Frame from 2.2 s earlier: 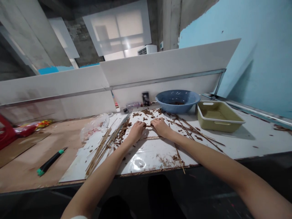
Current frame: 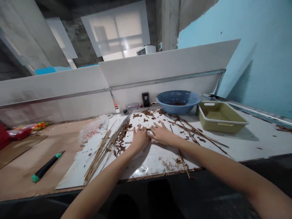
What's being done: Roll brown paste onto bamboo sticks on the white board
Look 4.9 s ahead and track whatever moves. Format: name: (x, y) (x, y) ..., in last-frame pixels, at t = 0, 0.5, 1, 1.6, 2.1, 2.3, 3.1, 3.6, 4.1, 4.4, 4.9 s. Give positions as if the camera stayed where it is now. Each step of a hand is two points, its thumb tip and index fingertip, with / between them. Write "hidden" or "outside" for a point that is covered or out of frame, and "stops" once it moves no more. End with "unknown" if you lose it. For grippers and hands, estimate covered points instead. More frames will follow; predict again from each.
bamboo stick coated with brown paste: (149, 133) (149, 128) stops
left hand: (147, 133)/(148, 127) (144, 129)/(146, 130) (147, 129)/(149, 130) (148, 128)/(149, 132) (147, 128)/(148, 131) (147, 127)/(148, 131) (148, 127)/(149, 125) (148, 129)/(150, 129) (148, 129)/(150, 129) (148, 128)/(149, 127) (145, 126)/(147, 121)
right hand: (149, 135)/(147, 130) (151, 129)/(151, 127) (151, 130)/(150, 128) (151, 130)/(151, 131) (150, 129)/(148, 126) (152, 129)/(150, 129) (153, 128)/(150, 128) (152, 130)/(150, 126) (154, 128)/(151, 128) stops

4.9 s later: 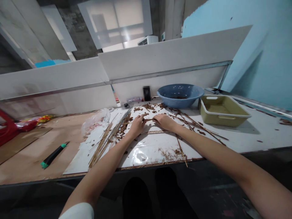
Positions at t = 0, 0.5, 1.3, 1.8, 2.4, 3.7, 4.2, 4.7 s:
bamboo stick coated with brown paste: (150, 120) (150, 120) (150, 109) (147, 113) (146, 117) (150, 113) stops
left hand: (146, 120)/(147, 115) (145, 119)/(147, 116) (142, 115)/(143, 114) (146, 120)/(151, 113) (145, 122)/(149, 117) (140, 113)/(139, 114) stops
right hand: (153, 121)/(152, 120) (154, 120)/(154, 120) (161, 109)/(160, 105) (147, 125)/(143, 119) (147, 125)/(144, 124) (162, 113)/(160, 114) (161, 113)/(159, 114) (161, 114)/(158, 115)

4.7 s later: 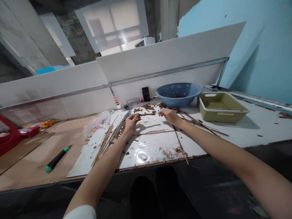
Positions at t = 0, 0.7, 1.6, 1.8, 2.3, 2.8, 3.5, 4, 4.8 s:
bamboo stick coated with brown paste: (149, 114) (150, 115) (150, 120) (150, 119) (150, 118) (150, 118) (151, 121) stops
left hand: (139, 114)/(138, 115) (142, 114)/(142, 116) (149, 119)/(148, 118) (149, 118)/(147, 121) (148, 117)/(146, 121) (147, 117)/(146, 120) (152, 125)/(152, 121) (152, 124)/(152, 124) (150, 123)/(151, 121)
right hand: (160, 114)/(157, 115) (156, 116)/(153, 114) (151, 122)/(150, 118) (152, 121)/(151, 120) (152, 120)/(152, 120) (152, 120)/(153, 120) (152, 121)/(154, 123) (152, 123)/(153, 124) (151, 122)/(152, 122)

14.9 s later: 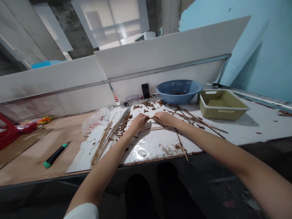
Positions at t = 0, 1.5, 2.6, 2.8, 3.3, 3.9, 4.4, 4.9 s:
bamboo stick coated with brown paste: (151, 118) (151, 118) (147, 123) (147, 126) (148, 126) (148, 124) (147, 124) (147, 126)
left hand: (148, 119)/(150, 120) (149, 119)/(149, 121) (133, 114)/(135, 111) stops
right hand: (153, 119)/(153, 119) (152, 119)/(153, 120) (144, 129)/(146, 120) (145, 135)/(147, 124) (143, 134)/(147, 123) (138, 130)/(144, 120) (137, 132)/(144, 120) (136, 134)/(143, 123)

